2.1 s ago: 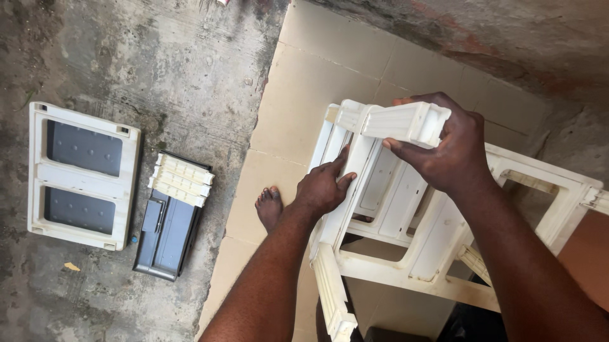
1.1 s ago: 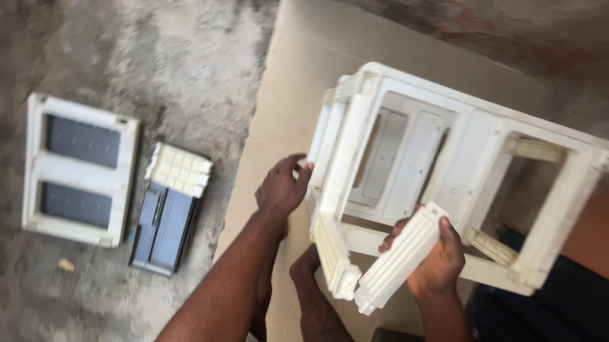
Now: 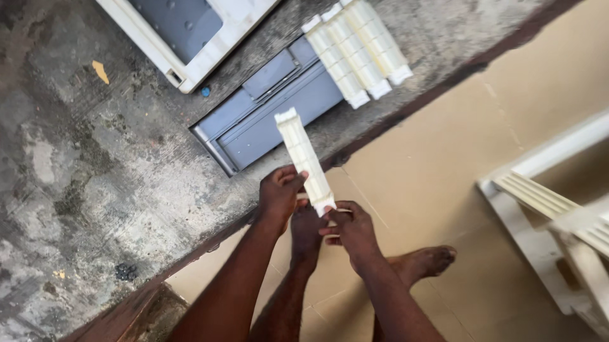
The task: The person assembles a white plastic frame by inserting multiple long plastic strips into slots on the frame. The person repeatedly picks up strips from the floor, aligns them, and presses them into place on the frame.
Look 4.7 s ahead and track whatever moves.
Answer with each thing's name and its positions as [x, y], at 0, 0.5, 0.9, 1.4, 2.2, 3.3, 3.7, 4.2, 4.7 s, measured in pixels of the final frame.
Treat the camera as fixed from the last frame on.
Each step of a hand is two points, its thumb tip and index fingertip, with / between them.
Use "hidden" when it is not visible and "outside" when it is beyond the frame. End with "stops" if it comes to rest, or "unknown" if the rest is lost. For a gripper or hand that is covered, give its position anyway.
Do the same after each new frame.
white ribbed plastic strip: [304, 161] [286, 110] [330, 68] stops
white ribbed plastic strip: outside outside outside outside outside outside outside [419, 176] [317, 113]
left hand: [307, 174]/[301, 171] [291, 124]/[287, 122] [307, 133]/[287, 116] [357, 168]/[350, 152] outside outside outside [364, 240]/[352, 207] [305, 211]/[300, 198]
right hand: [331, 208]/[332, 205] [316, 146]/[316, 146] [333, 150]/[332, 147] [429, 229]/[426, 223] outside outside outside [421, 205]/[442, 167] [316, 136]/[334, 111]

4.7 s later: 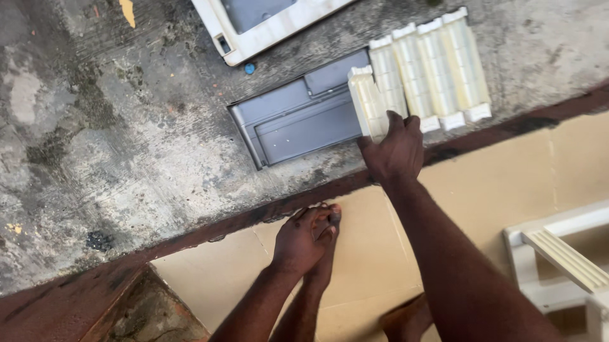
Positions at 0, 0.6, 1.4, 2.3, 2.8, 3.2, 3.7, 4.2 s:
white ribbed plastic strip: [368, 109] [341, 50] stops
left hand: [332, 231]/[328, 213] [319, 217]/[314, 204] outside/[529, 339] outside outside outside outside outside
right hand: [363, 141]/[393, 113] [372, 133]/[391, 122] [485, 274]/[487, 270] outside outside outside outside outside

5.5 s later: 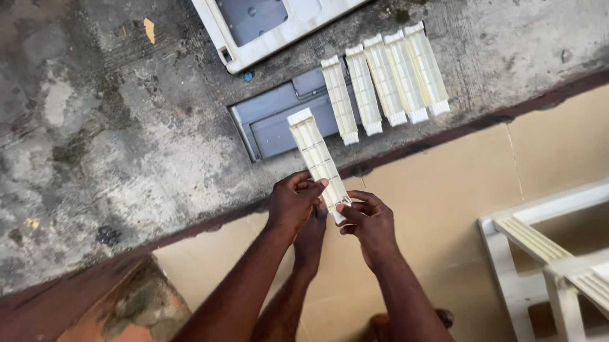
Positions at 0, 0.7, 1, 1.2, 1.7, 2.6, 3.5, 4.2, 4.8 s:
white ribbed plastic strip: [319, 165] [312, 119] [324, 98] stops
left hand: [325, 184]/[315, 178] [272, 191]/[266, 191] [305, 182]/[297, 178] [351, 179]/[345, 171] outside outside outside outside outside
right hand: [342, 208]/[345, 198] [323, 156]/[335, 158] [334, 178]/[338, 176] [373, 219]/[373, 215] outside outside outside outside outside

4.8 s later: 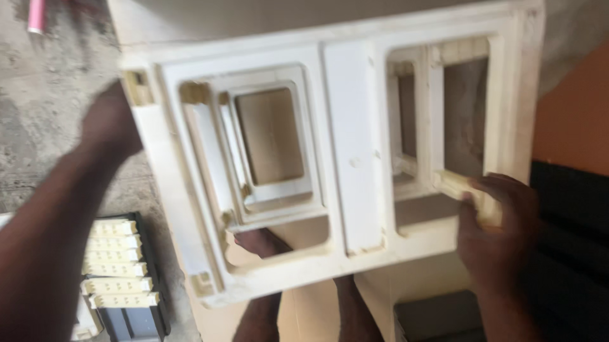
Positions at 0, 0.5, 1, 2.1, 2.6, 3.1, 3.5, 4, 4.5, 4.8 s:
white plastic shelf frame with two openings: [355, 157] [355, 157] [334, 156] [354, 160] [346, 157] [357, 156] [368, 130] [405, 222] [313, 335] [295, 339]
left hand: [168, 109]/[148, 87] [461, 231]/[463, 201] [516, 207]/[466, 226] [539, 179]/[470, 174] [565, 58]/[477, 62] [556, 74]/[481, 70] [594, 57]/[515, 48] outside/[569, 124] [502, 289]/[443, 258] [444, 314]/[413, 281]
right hand: [464, 196]/[472, 186] [486, 231]/[491, 191] [483, 208]/[480, 192] [494, 182]/[485, 155] [503, 11]/[476, 18] [500, 18]/[474, 31] [490, 33]/[473, 36] [470, 67]/[469, 43] [603, 272]/[534, 195] outside/[405, 310]

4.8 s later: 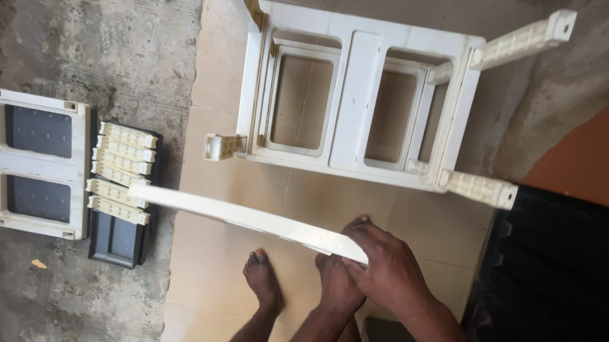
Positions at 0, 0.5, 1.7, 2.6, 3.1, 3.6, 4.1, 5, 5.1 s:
white plastic shelf frame with two openings: [249, 220] [308, 231] [344, 187] [321, 195] stops
white ribbed plastic strip: [254, 11] [254, 11] [254, 11] [254, 11] [254, 11] [235, 26] [239, 42] outside [276, 8]
left hand: [379, 257]/[363, 226] [244, 236]/[218, 217] [227, 177]/[209, 155] [168, 158]/[157, 142] [213, 70]/[202, 42] [240, 54]/[234, 15] [240, 63]/[238, 22] stops
right hand: [345, 266]/[345, 236] [413, 275]/[417, 258] [444, 207]/[479, 183] [370, 230]/[369, 214] [250, 65]/[260, 40] [200, 28]/outside [208, 43]/[214, 10] outside outside

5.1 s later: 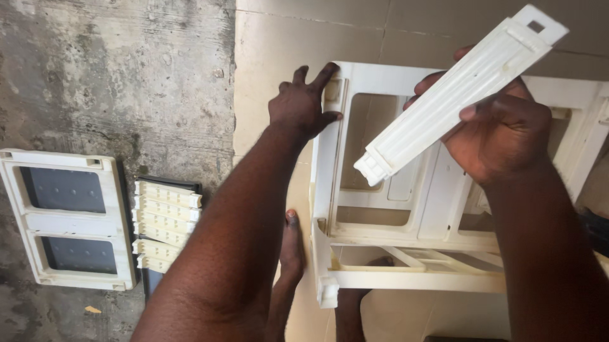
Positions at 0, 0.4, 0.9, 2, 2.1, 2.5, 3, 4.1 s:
white ribbed plastic strip: [461, 95] [477, 119] [372, 185] [234, 230] [233, 209] [225, 189] [221, 209] [223, 223]
white ribbed plastic strip: [168, 194] [168, 194] [168, 194] [168, 194] [168, 194] [168, 194] [168, 194] [163, 221]
left hand: [341, 121]/[332, 64] [306, 137]/[282, 101] [314, 311]/[306, 298] [225, 314]/[223, 306] [225, 314]/[223, 306] [237, 318]/[238, 313] [239, 315]/[240, 310] [196, 297]/[201, 295]
right hand: [468, 113]/[454, 60] [497, 132]/[488, 96] [369, 221]/[327, 159] [211, 240]/[225, 218] [212, 224]/[224, 202] [217, 210]/[219, 185] [206, 223]/[211, 204] [210, 235]/[212, 217]

